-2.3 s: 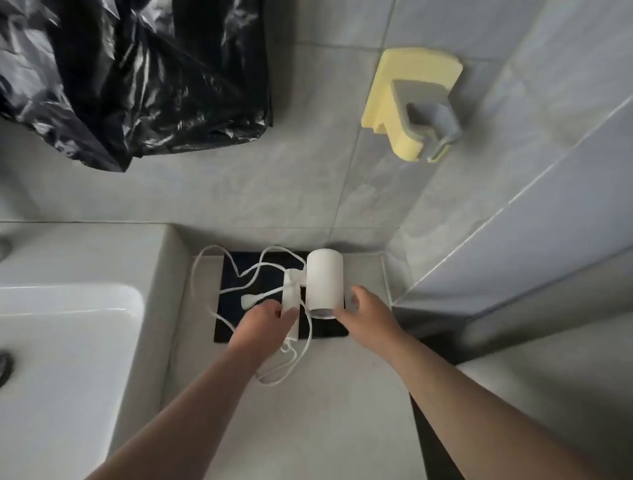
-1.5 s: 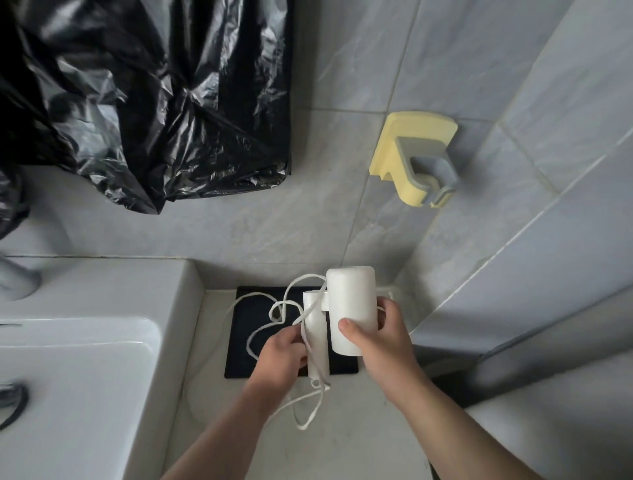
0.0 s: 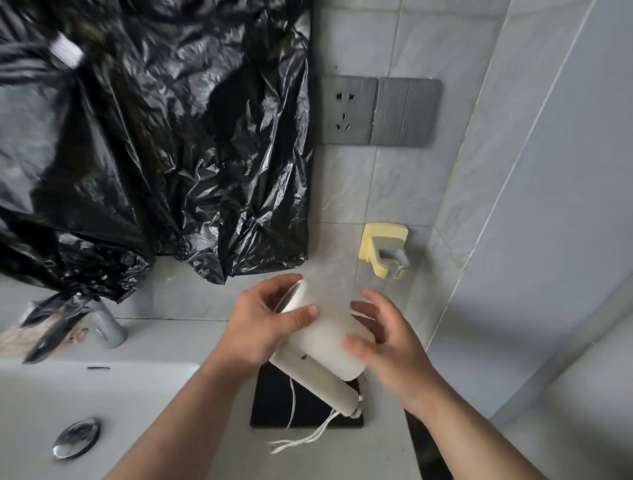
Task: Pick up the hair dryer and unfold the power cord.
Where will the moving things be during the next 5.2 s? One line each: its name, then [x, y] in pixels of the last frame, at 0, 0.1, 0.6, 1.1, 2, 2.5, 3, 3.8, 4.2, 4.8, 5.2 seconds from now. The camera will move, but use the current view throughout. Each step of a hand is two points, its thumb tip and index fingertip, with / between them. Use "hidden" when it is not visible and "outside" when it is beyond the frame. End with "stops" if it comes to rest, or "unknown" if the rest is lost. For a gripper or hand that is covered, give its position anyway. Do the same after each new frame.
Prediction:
white hair dryer with power cord: [321, 341] [315, 340] [291, 318] [287, 307] [245, 278] [234, 296] [256, 398] [269, 329] [280, 317] [270, 297] [288, 259]
left hand: [319, 313]/[307, 281] [303, 305]/[296, 278] [281, 330]/[258, 257] [293, 344]/[275, 262] [249, 261]/[232, 258] [231, 277]/[221, 283] [295, 331]/[279, 316] [199, 251]/[173, 240] [204, 325]/[219, 273] [167, 320]/[192, 287] [237, 289]/[221, 267]
right hand: [343, 342]/[353, 296] [352, 334]/[342, 328] [329, 369]/[335, 370] [336, 337]/[334, 326] [352, 292]/[345, 299] [358, 267]/[350, 267] [292, 272]/[296, 261] [290, 338]/[295, 287] [291, 320]/[300, 255] [304, 270]/[328, 281] [314, 254]/[349, 282]

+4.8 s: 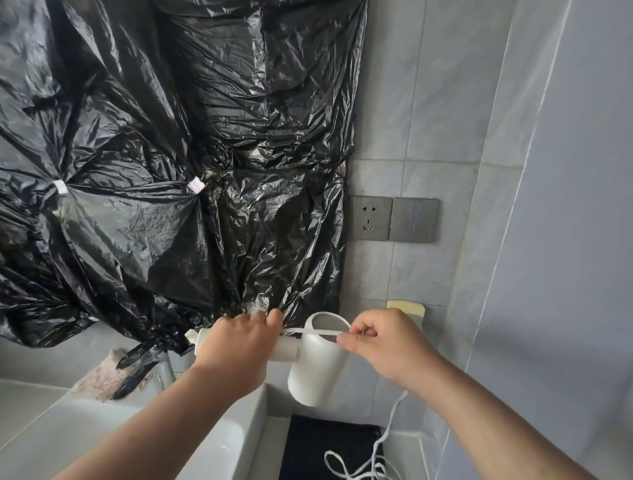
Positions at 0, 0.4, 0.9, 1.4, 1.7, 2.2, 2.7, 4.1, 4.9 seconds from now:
white hair dryer with power cord: [310, 355] [324, 326] [324, 317] [338, 305] [369, 318] [404, 340] [393, 340] [401, 317] [418, 331]
left hand: [234, 367]/[255, 343] [286, 347]/[276, 330] [308, 350]/[289, 344] [342, 346]/[338, 368] [383, 387]/[370, 393] [428, 452]/[416, 448] [446, 434]/[438, 466] outside/[440, 425] [440, 445]/[476, 429]
right hand: [336, 335]/[353, 345] [343, 324]/[369, 347] [347, 312]/[362, 327] [360, 322]/[361, 345] [369, 327]/[387, 365] [408, 360]/[410, 369] [400, 362]/[398, 363] [414, 352]/[402, 354] [428, 376]/[400, 372]

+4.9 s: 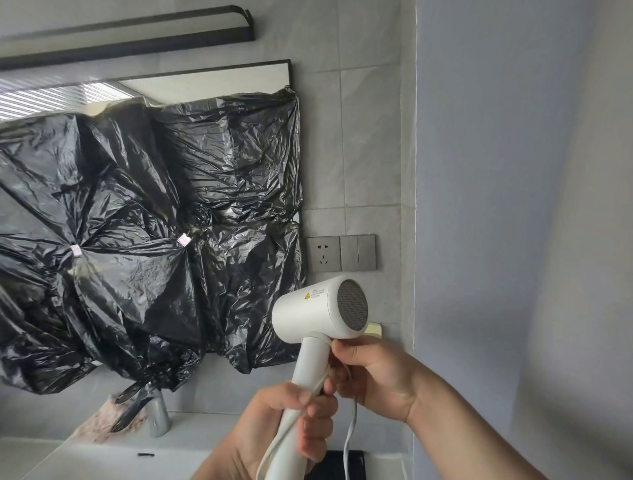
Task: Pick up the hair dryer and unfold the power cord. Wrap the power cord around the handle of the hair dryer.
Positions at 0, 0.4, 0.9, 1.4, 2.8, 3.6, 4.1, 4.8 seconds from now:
white hair dryer with power cord: [316, 322] [322, 327] [319, 316] [317, 310] [323, 313] [315, 303] [309, 320] [310, 340]
left hand: [325, 391]/[348, 379] [317, 397]/[313, 385] [303, 361]/[310, 387] [295, 352]/[325, 370] [317, 381]/[313, 381] [321, 389]/[335, 395] [336, 400]/[356, 404] [328, 380]/[303, 298]
right hand: [323, 351]/[313, 355] [327, 352]/[326, 355] [328, 343]/[319, 350] [327, 330]/[326, 344] [325, 343]/[320, 356] [323, 322]/[317, 349] [323, 326]/[312, 354] [318, 343]/[320, 368]

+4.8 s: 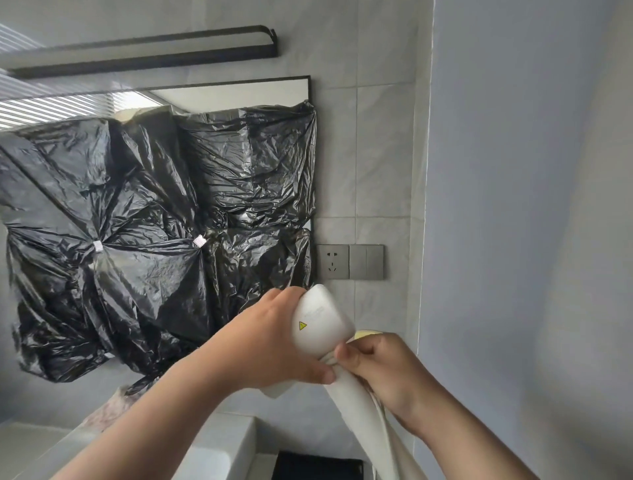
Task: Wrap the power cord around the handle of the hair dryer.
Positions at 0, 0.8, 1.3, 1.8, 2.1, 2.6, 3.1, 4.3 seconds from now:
white hair dryer with power cord: [318, 341] [298, 327] [259, 307] [216, 301] [201, 298] [198, 292] [197, 291] [195, 281]
left hand: [335, 380]/[314, 302] [315, 356]/[300, 299] [271, 321]/[257, 291] [233, 303]/[210, 284] [219, 305]/[183, 274] [202, 308]/[199, 262] [208, 321]/[184, 255] [180, 300]/[196, 249]
right hand: [326, 345]/[327, 369] [332, 328]/[317, 339] [290, 319]/[281, 312] [241, 334]/[224, 353] [233, 339]/[230, 351] [219, 301]/[225, 300] [218, 303]/[222, 304] [232, 296]/[227, 287]

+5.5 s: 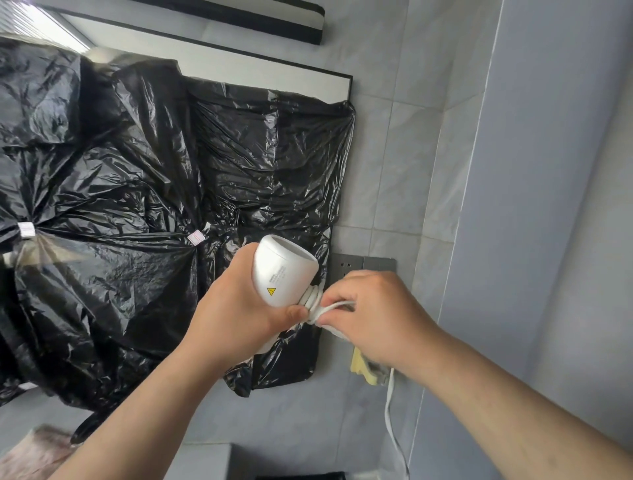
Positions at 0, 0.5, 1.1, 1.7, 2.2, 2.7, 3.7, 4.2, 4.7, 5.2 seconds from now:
white hair dryer with power cord: [288, 295] [290, 304] [291, 314] [290, 304] [284, 292] [278, 285] [289, 303] [287, 290] [299, 291] [292, 293]
left hand: [308, 311]/[278, 257] [309, 321]/[284, 266] [303, 343]/[295, 267] [307, 322]/[299, 266] [304, 295]/[280, 268] [305, 289]/[264, 254] [309, 321]/[281, 272] [309, 304]/[282, 261] [337, 333]/[273, 219] [317, 311]/[295, 263]
right hand: [316, 315]/[317, 310] [314, 322]/[315, 318] [316, 335]/[317, 337] [348, 316]/[329, 312] [315, 334]/[303, 318] [316, 330]/[314, 332] [334, 332]/[337, 339] [325, 305]/[335, 300] [329, 306]/[344, 303] [330, 316]/[342, 312]

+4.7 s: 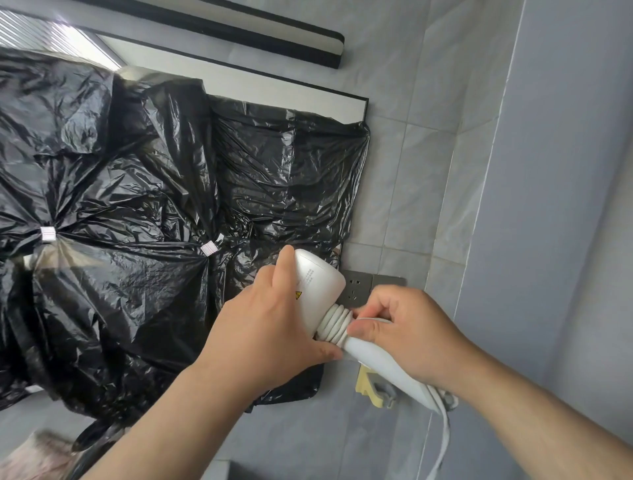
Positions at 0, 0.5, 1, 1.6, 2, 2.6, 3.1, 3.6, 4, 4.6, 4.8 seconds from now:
white hair dryer with power cord: [313, 309] [305, 310] [310, 307] [302, 308] [292, 314] [283, 300] [298, 305] [305, 315] [306, 323] stops
left hand: [349, 353]/[289, 236] [329, 330]/[309, 280] [323, 330]/[319, 257] [315, 314]/[314, 271] [308, 308]/[300, 291] [302, 296]/[274, 278] [319, 317]/[293, 276] [322, 333]/[313, 277] [325, 328]/[318, 289] [314, 321]/[312, 293] [318, 319]/[310, 297]
right hand: [342, 325]/[357, 323] [342, 336]/[355, 332] [345, 339]/[352, 333] [361, 316]/[353, 307] [335, 325]/[333, 332] [323, 348]/[321, 360] [343, 324]/[344, 325] [344, 339]/[351, 335] [367, 335]/[367, 327] [361, 316]/[357, 319] [355, 314]/[352, 310]

